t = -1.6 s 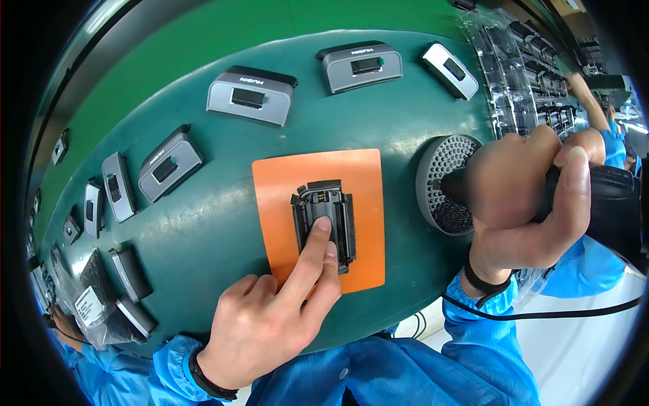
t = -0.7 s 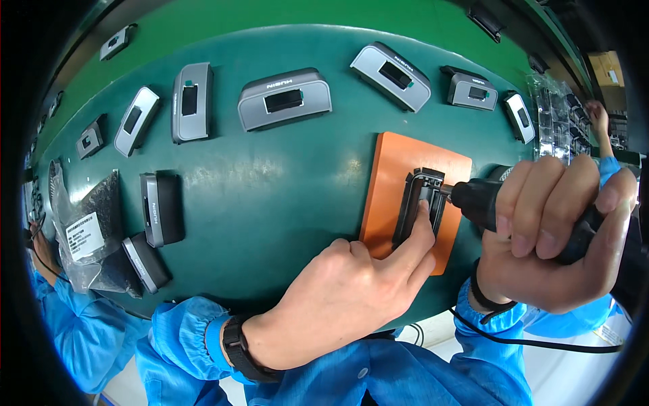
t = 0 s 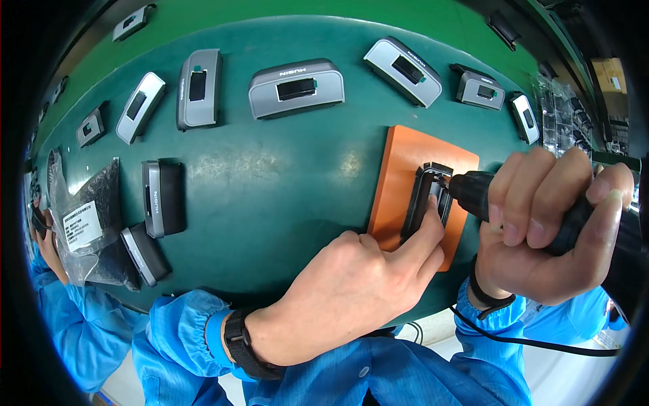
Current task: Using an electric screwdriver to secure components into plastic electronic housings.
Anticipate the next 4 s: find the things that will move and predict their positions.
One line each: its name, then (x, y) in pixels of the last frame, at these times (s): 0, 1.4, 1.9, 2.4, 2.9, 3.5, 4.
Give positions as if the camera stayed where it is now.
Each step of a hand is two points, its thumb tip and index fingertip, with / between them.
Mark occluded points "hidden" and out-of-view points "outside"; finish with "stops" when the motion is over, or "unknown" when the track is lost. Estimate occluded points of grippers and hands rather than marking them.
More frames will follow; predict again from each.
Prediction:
black electric screwdriver: (553, 213) (551, 245) (571, 265) (589, 281) (563, 281) (543, 273) (510, 256)
gray and black plastic housing: (430, 203) (430, 203) (433, 205) (475, 237) (479, 244) (476, 251) (466, 297)
left hand: (392, 257)/(404, 241) (387, 261)/(409, 243) (374, 269)/(396, 247) (450, 226)/(449, 216) (432, 204)/(456, 212) (437, 237)/(458, 235) (422, 284)/(491, 271)
right hand: (614, 207)/(598, 192) (578, 285)/(574, 226) (611, 305)/(610, 276) (602, 269)/(593, 264) (505, 282)/(511, 250) (493, 275)/(497, 236) (497, 252)/(469, 237)

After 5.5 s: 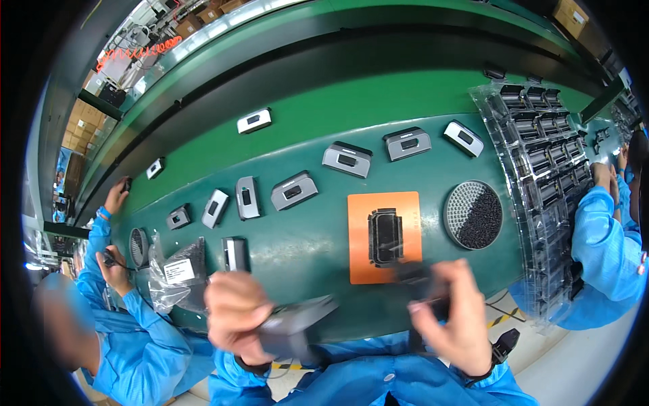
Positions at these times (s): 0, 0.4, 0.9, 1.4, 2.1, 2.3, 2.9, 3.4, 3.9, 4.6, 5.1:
black electric screwdriver: (424, 289) (381, 298) (336, 303) stops
gray and black plastic housing: (294, 327) (319, 316) (339, 322) (408, 299) (429, 300) (417, 310) (406, 322) (387, 326) (404, 287) (388, 243) (388, 236)
gray and black plastic housing: (255, 121) (255, 121) (255, 121) (255, 121) (249, 221) (210, 223) (180, 215) (199, 208) stops
left hand: (293, 323)/(268, 313) (304, 302)/(292, 306) (324, 303)/(328, 307) (295, 258)/(294, 211) (249, 216)/(253, 195) (212, 229)/(208, 204) (178, 215)/(178, 186) (193, 206)/(210, 186) (331, 334)/(321, 298) (368, 296)/(384, 262) (368, 290)/(381, 257)
right hand: (413, 306)/(432, 268) (343, 321)/(337, 296) (363, 306)/(351, 309) (421, 287)/(420, 287) (431, 295)/(449, 285) (419, 306)/(437, 294) (413, 312)/(423, 299) (402, 319)/(405, 302) (412, 284)/(421, 275) (391, 234)/(386, 224) (399, 308)/(386, 283)

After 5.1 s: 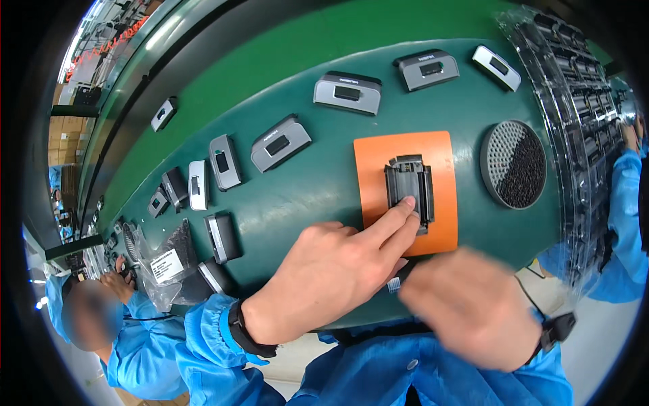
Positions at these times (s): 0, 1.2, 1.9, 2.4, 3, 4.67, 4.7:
black electric screwdriver: (393, 282) hidden (582, 131) (574, 133) (588, 147) (496, 245) (495, 247)
left hand: (386, 266)/(401, 222) (386, 265)/(402, 209) (381, 271)/(396, 215) (384, 272)/(394, 216) (382, 270)/(396, 214) (391, 246)/(401, 230) (392, 245)/(402, 229)

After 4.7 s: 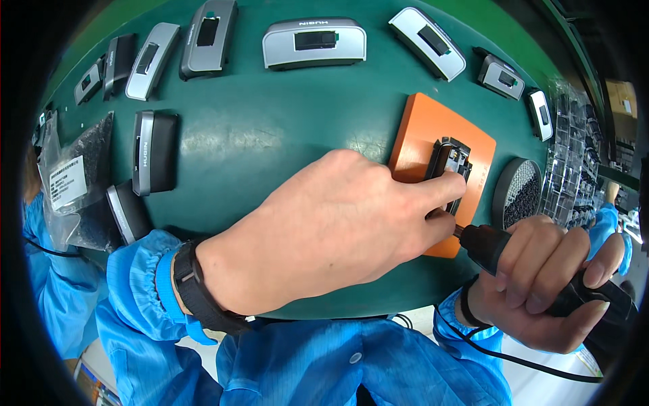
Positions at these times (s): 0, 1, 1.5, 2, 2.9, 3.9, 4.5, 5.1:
black electric screwdriver: (556, 279) (605, 227) (597, 210) (600, 199) (553, 268) (543, 269) (573, 280) (559, 316)
gray and black plastic housing: (447, 178) (447, 178) (447, 178) (447, 178) (447, 178) (447, 178) (447, 186) (492, 251)
left hand: (394, 232)/(415, 218) (378, 258)/(404, 207) (373, 255)/(399, 203) (376, 255)/(401, 200) (385, 243)/(414, 194) (399, 239)/(417, 199) (388, 219)/(422, 181) (501, 241)/(487, 227)
right hand: (595, 319)/(591, 272) (626, 222)/(620, 202) (624, 211)/(614, 189) (620, 186)/(605, 177) (622, 275)/(613, 244) (610, 288)/(601, 255) unknown

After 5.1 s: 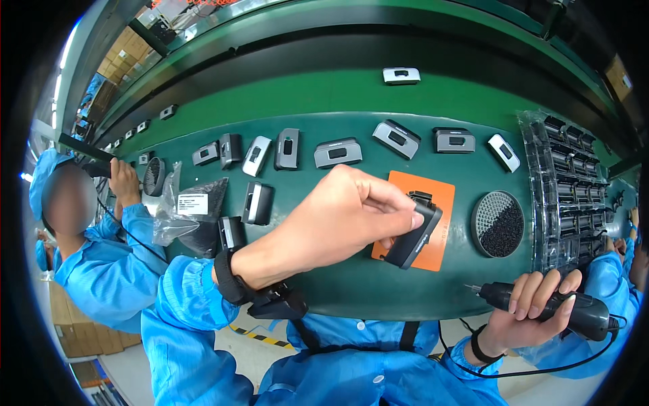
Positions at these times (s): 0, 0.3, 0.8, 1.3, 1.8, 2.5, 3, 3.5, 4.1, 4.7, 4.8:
black electric screwdriver: (548, 302) (540, 307) (518, 293) (502, 340) (493, 363) (490, 361) (500, 344) (510, 291) (535, 271) (538, 270) (544, 266)
gray and black plastic housing: (414, 233) (372, 129) (454, 227) (433, 311) (422, 340) (419, 343) (416, 322) (401, 283) (390, 207) (321, 73) (325, 73)
left hand: (415, 226)/(416, 226) (372, 126)/(370, 108) (443, 217)/(451, 185) (397, 287)/(441, 268) (406, 315)/(431, 312) (398, 317)/(423, 316) (400, 298)/(423, 291) (402, 276)/(419, 254) (374, 201)/(376, 175) (328, 67)/(328, 56) (383, 68)/(378, 50)
right hand: (575, 298)/(563, 290) (556, 286)/(546, 288) (447, 245)/(494, 232) (428, 298)/(456, 282) (434, 337)/(446, 322) (429, 341)/(441, 327) (431, 315)/(444, 291) (437, 295)/(441, 259) (519, 258)/(514, 234) (511, 261)/(508, 245) (505, 259)/(508, 244)

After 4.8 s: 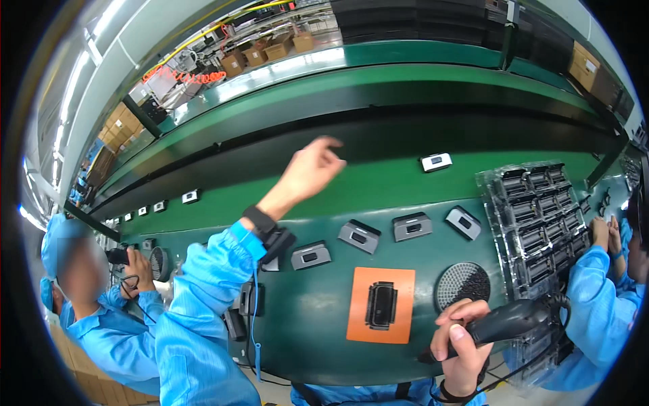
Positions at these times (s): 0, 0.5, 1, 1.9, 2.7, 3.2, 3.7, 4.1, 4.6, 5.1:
black electric screwdriver: (494, 327) (501, 357) (493, 349) hidden (501, 281) (495, 258) (492, 256) (496, 249) (418, 271) (407, 267)
gray and black plastic housing: (303, 185) (357, 193) stops
gray and black plastic housing: (436, 162) (441, 162) (367, 309) (385, 303) stops
left hand: (344, 165)/(339, 146) (434, 161)/(420, 145) (358, 295)/(367, 287) (380, 344)/(381, 323) (368, 347)/(374, 317) (365, 349)/(372, 318) (365, 348)/(372, 318) (362, 346)/(373, 316) (363, 331)/(371, 322) (365, 330)/(373, 321)
right hand: (453, 329)/(457, 315) (473, 354)/(476, 341) (470, 346)/(473, 331) unknown

